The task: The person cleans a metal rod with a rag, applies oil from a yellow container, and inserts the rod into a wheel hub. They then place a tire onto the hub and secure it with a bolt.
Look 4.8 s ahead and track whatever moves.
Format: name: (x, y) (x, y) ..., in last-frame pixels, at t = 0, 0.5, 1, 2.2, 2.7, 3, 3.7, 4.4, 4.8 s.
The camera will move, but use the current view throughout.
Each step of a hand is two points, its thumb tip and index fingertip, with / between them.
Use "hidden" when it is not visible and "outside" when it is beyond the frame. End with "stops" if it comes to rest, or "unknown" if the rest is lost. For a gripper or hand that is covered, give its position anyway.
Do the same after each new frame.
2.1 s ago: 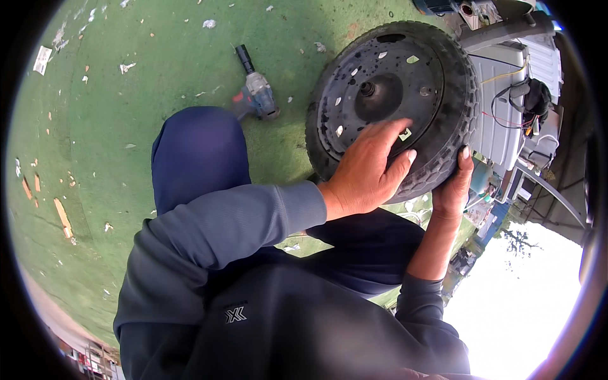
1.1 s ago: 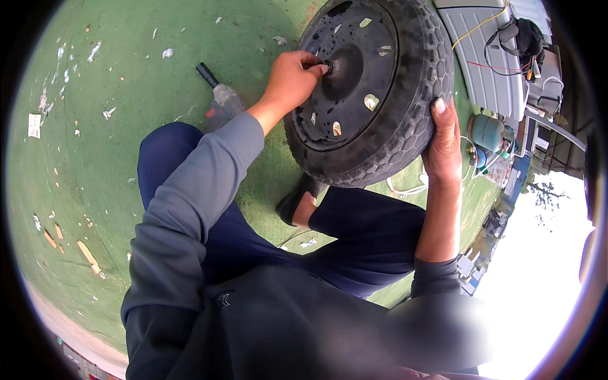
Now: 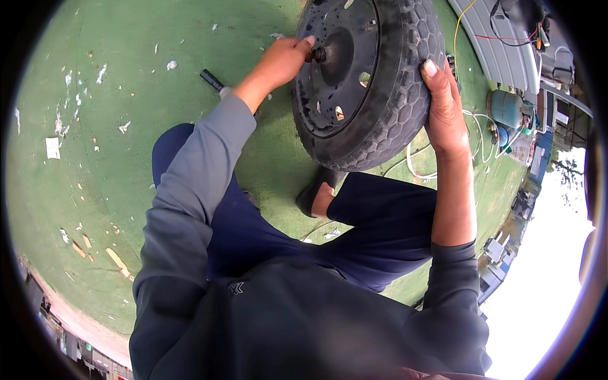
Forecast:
black wheel with tire: (367, 71) (364, 76) (365, 70) (361, 62) (360, 58) (359, 58) (361, 55) (357, 59) (358, 60)
gray cordless impact wrench: (226, 94) (235, 105) (212, 103) (200, 108) stops
left hand: (309, 39)/(304, 56) (240, 89)/(216, 98) (226, 90)/(203, 100) (325, 97)/(320, 97) (328, 103)/(324, 104) (333, 111)/(329, 112) (332, 112)/(328, 111) (334, 114)/(329, 112) (336, 115)/(330, 113)
right hand: (429, 61)/(416, 39) (428, 51)/(409, 35) (435, 47)/(415, 33) (453, 59)/(426, 47) (458, 51)/(428, 41) (460, 51)/(431, 40) unknown

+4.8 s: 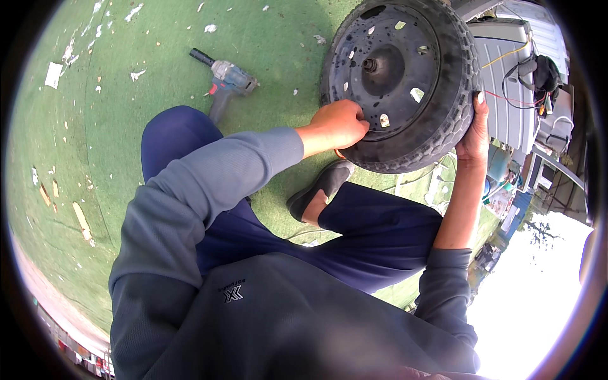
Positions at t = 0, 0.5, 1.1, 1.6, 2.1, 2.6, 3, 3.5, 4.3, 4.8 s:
black wheel with tire: (400, 83) (401, 82) (406, 83) (422, 79) (431, 65) (411, 55) (376, 41) (346, 38) (304, 64) (291, 77)
left hand: (364, 125)/(357, 123) (403, 149)/(400, 115) (407, 186)/(432, 119) (409, 160)/(430, 96) (417, 133)/(403, 52) (407, 91)/(392, 19) (409, 51)/(378, 4) (382, 51)/(334, 2) (384, 70)/(293, 32) (348, 75)/(259, 51)
right hand: (481, 95)/(457, 80) (480, 100)/(455, 86) (479, 104)/(454, 89) (476, 89)/(447, 75) (447, 91)/(434, 86) (434, 72)/(427, 68) (357, 90)/(345, 91) (333, 133)/(322, 129) (309, 100)/(295, 119) (304, 111)/(292, 129)

